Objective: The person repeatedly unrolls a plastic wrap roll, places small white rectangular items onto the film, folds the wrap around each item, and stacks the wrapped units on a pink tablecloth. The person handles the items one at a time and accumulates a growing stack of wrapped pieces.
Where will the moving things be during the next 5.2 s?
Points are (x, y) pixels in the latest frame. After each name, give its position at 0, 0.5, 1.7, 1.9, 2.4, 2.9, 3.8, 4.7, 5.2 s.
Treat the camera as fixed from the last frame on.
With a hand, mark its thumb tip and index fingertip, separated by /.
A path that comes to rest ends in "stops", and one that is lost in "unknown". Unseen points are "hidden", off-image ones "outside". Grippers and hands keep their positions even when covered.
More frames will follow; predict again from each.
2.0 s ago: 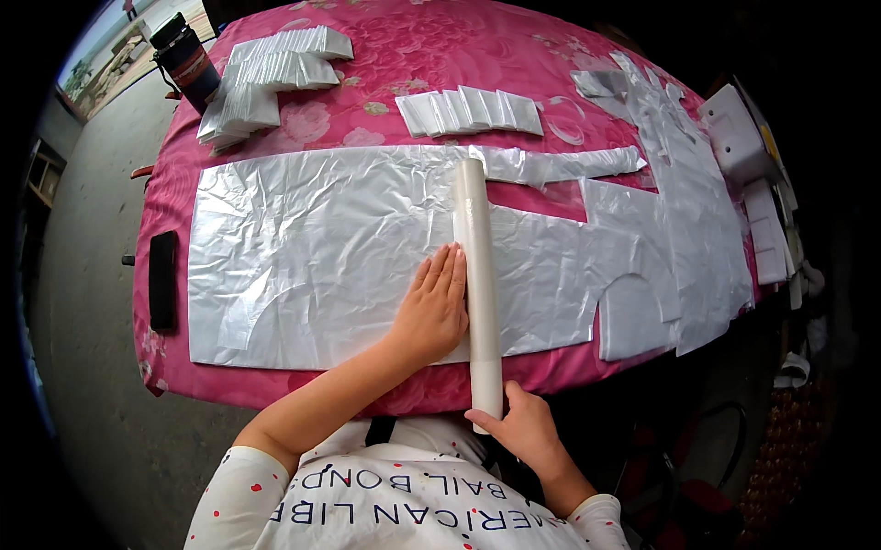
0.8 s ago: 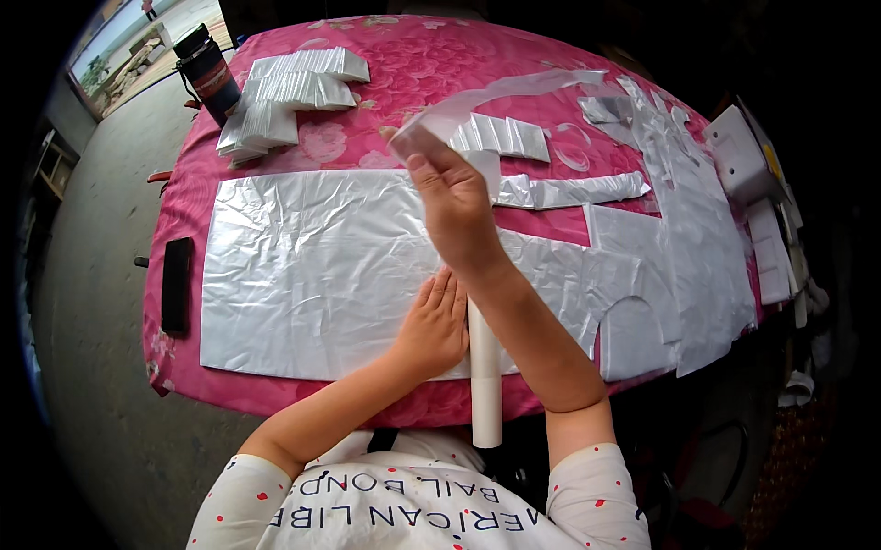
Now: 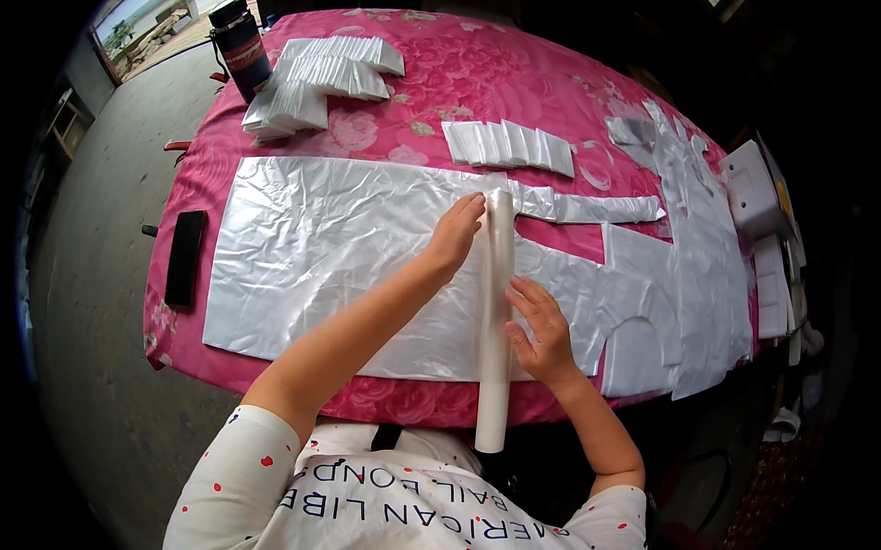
white plastic pipe roller: (497, 319) (464, 320) (254, 281) (294, 269) (387, 301) (364, 367) (341, 406) (421, 320) (433, 321)
translucent white plastic bag: (365, 268) (355, 269) (254, 256) (293, 233) (405, 264) (397, 328) (467, 301) (428, 283) (427, 281)
left hand: (478, 201)/(481, 196) (422, 200)/(427, 187) (260, 407)/(276, 367) (292, 407)/(322, 372) (348, 399)/(360, 370) (318, 415)/(344, 422) (298, 450)/(319, 443) (401, 416)/(419, 354) (430, 436)/(435, 370)
right hand: (505, 328)/(506, 294) (436, 350)/(430, 293) (235, 259)/(252, 233) (270, 243)/(283, 220) (352, 307)/(366, 287) (495, 225)/(498, 215) (556, 225)/(553, 230) (471, 203)/(470, 204) (452, 337)/(444, 301)

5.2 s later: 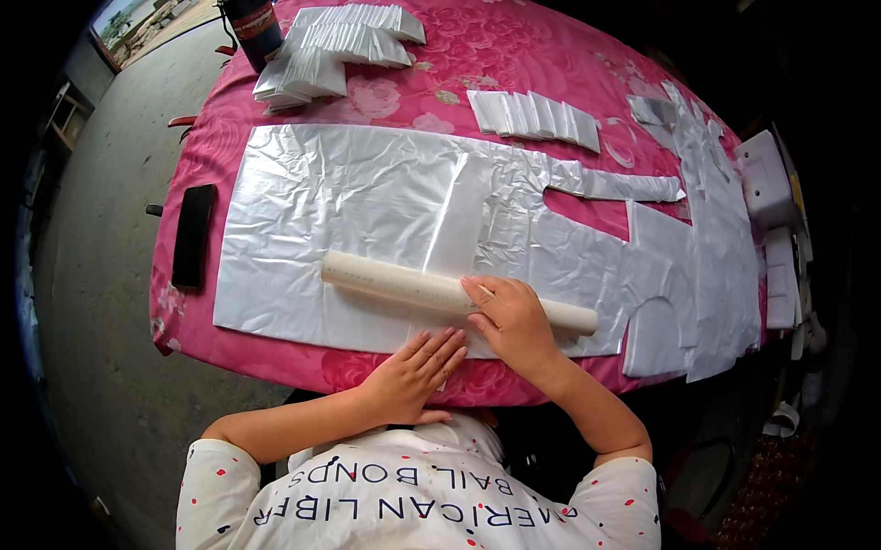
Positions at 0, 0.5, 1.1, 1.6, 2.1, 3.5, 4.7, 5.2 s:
white plastic pipe roller: (458, 296) (480, 303) (459, 181) stops
translucent white plastic bag: (452, 254) (451, 264) (443, 280) (445, 288) (448, 287) (444, 293) (437, 266) (440, 268)
left hand: (454, 416)/(460, 347) (439, 405)/(461, 350) (426, 408)/(454, 374) (416, 410)/(431, 383) (420, 342)/(425, 275) (422, 335)/(445, 311) (454, 316)/(447, 259) (476, 318)/(436, 240)
right hand: (479, 312)/(471, 275) (508, 323)/(497, 290) (471, 216)/(458, 184) (464, 340)/(438, 319) (465, 305)/(458, 297) (468, 318)/(455, 307) (452, 263)/(465, 282) (453, 273)/(468, 285)

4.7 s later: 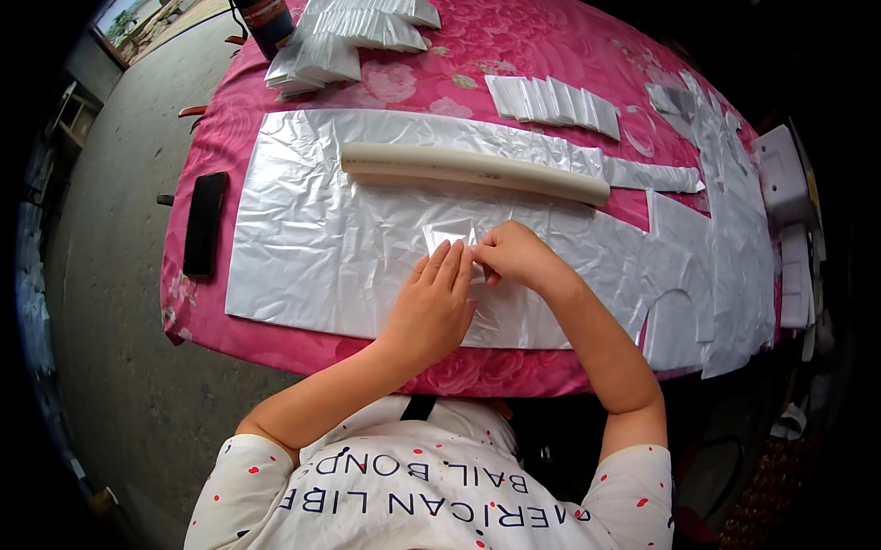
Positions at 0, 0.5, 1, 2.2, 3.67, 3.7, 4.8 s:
white plastic pipe roller: (478, 169) (478, 169) (478, 169) (478, 169) (547, 277) (548, 276) (555, 276)
translucent white plastic bag: (454, 253) (458, 255) (453, 251) (609, 142) (615, 123) stops
translucent white plastic bag: (410, 227) (410, 227) (410, 227) (410, 227) (410, 227) (410, 227) (499, 238)
left hand: (471, 305)/(465, 247) (493, 307)/(454, 227) (439, 324)/(422, 259) (374, 374)/(378, 356) (564, 353)/(573, 293) (565, 351)/(575, 291) (569, 341)/(577, 292)
right hand: (469, 250)/(482, 270) (470, 261)/(485, 274) (466, 264)/(471, 229) (623, 135)/(616, 135) (667, 282)/(675, 263) (676, 284)/(683, 268) (691, 299)/(699, 303)

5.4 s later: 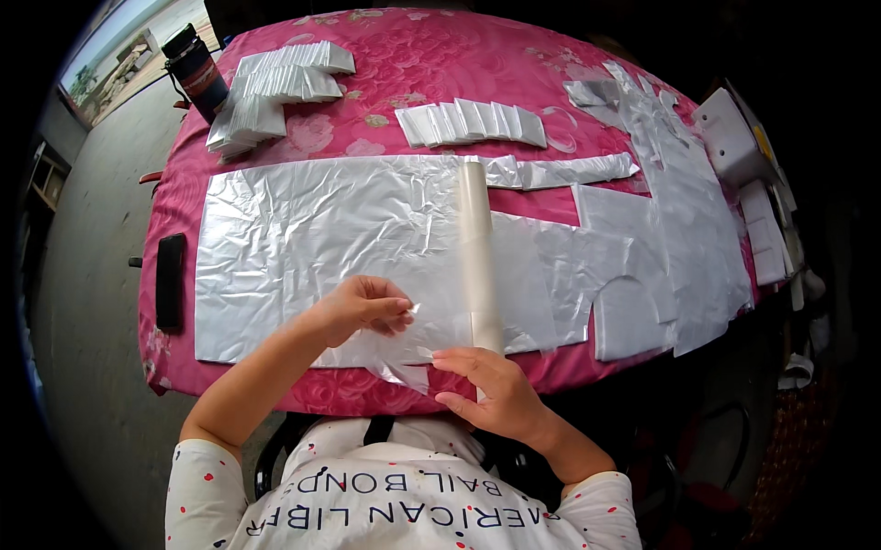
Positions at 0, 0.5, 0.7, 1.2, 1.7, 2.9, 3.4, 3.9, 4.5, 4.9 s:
white plastic pipe roller: (480, 286) (482, 290) (480, 297) (475, 297) (477, 297) (477, 297) (471, 299) (305, 298) (234, 286) (245, 278)
translucent white plastic bag: (392, 261) (350, 266) (338, 267) (347, 266) (348, 262) (319, 261) (326, 264) (256, 270) (243, 269) (250, 244)
left hand: (401, 300)/(403, 306) (284, 267)/(285, 240) (428, 296)/(435, 248) (457, 308)/(455, 264) (460, 306)/(455, 262) (453, 294)/(451, 244) (421, 175)/(435, 189) (215, 285)/(243, 276) (262, 393)/(217, 362) (256, 403)/(268, 366)
right hand: (445, 388)/(448, 358) (471, 397)/(503, 388) (473, 400)/(500, 392) (469, 347)/(498, 351) (518, 162)/(498, 162) (351, 319)/(337, 274) (479, 325)/(468, 282) (302, 362)/(284, 339) (208, 300)/(199, 268) (216, 263)/(237, 235)

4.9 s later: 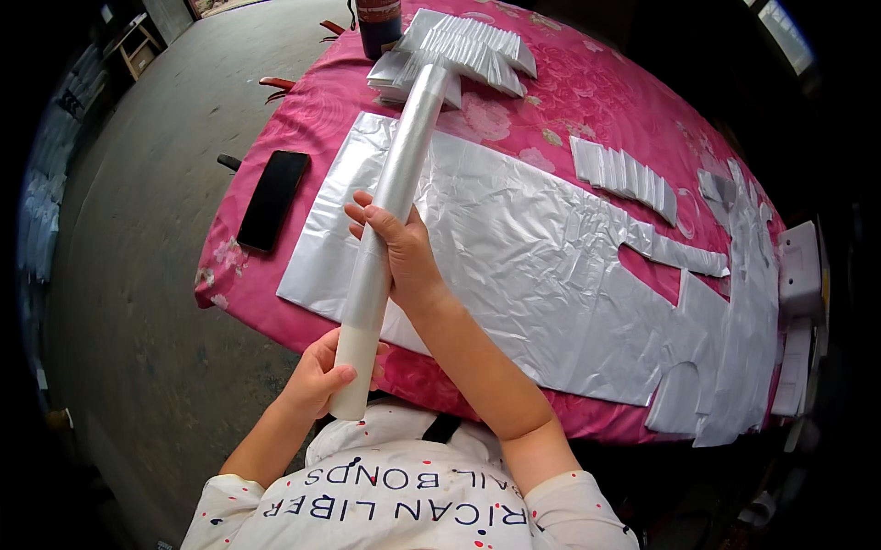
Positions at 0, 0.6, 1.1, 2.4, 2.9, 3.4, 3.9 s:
white plastic pipe roller: (385, 234) (501, 237) (491, 273) (419, 369) (469, 413) (510, 311) (523, 321)
translucent white plastic bag: (394, 199) (533, 196) (529, 230) (505, 307) (552, 298) (531, 283) (527, 282)
left hand: (353, 371)/(368, 331) (461, 331)/(463, 319) (451, 324)/(460, 326) (375, 417)/(378, 416) (374, 412)/(387, 380) (484, 405)/(510, 349) (487, 420)/(508, 360)
right hand: (371, 208)/(386, 185) (484, 225)/(496, 198) (473, 259)/(489, 234) (598, 251)/(593, 255) (635, 241)/(629, 245) (585, 219)/(583, 217) (550, 347)/(552, 311)

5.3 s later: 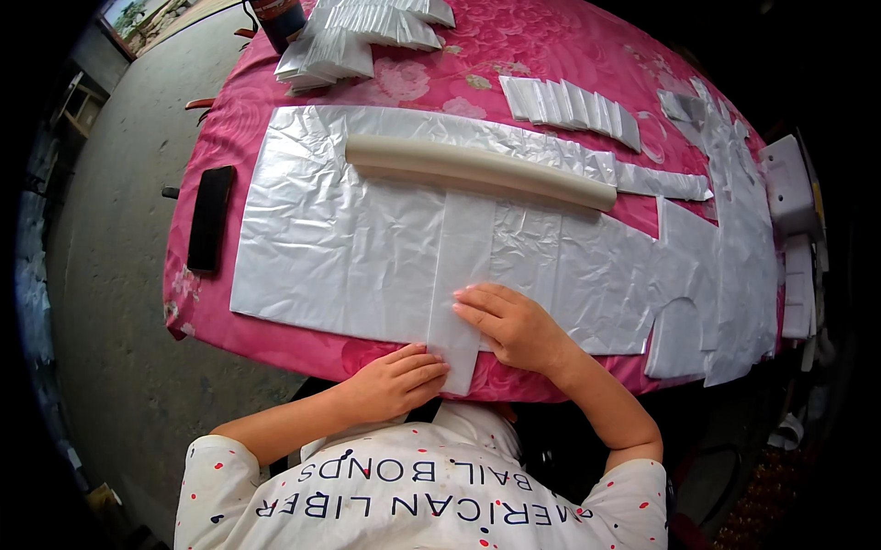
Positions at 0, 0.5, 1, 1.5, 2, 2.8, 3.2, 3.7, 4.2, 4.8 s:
translucent white plastic bag: (461, 275) (462, 281) (462, 238) (465, 237) (468, 237) (463, 280) (462, 284) (462, 255) stops
left hand: (428, 394)/(443, 377) (434, 402)/(455, 300) (439, 306)/(425, 237) (465, 323)/(458, 260) (452, 307)/(461, 267) (441, 337)/(461, 315) (431, 328)/(459, 304) (441, 266)/(423, 219) (484, 299)/(480, 237) (499, 309)/(460, 222)
right hand: (486, 327)/(461, 307) (481, 318)/(463, 301) (482, 267)/(482, 278) (487, 276)/(495, 244) (487, 283)/(476, 246) (482, 310)/(471, 298) (487, 315)/(475, 302) (482, 259)/(486, 275) stops

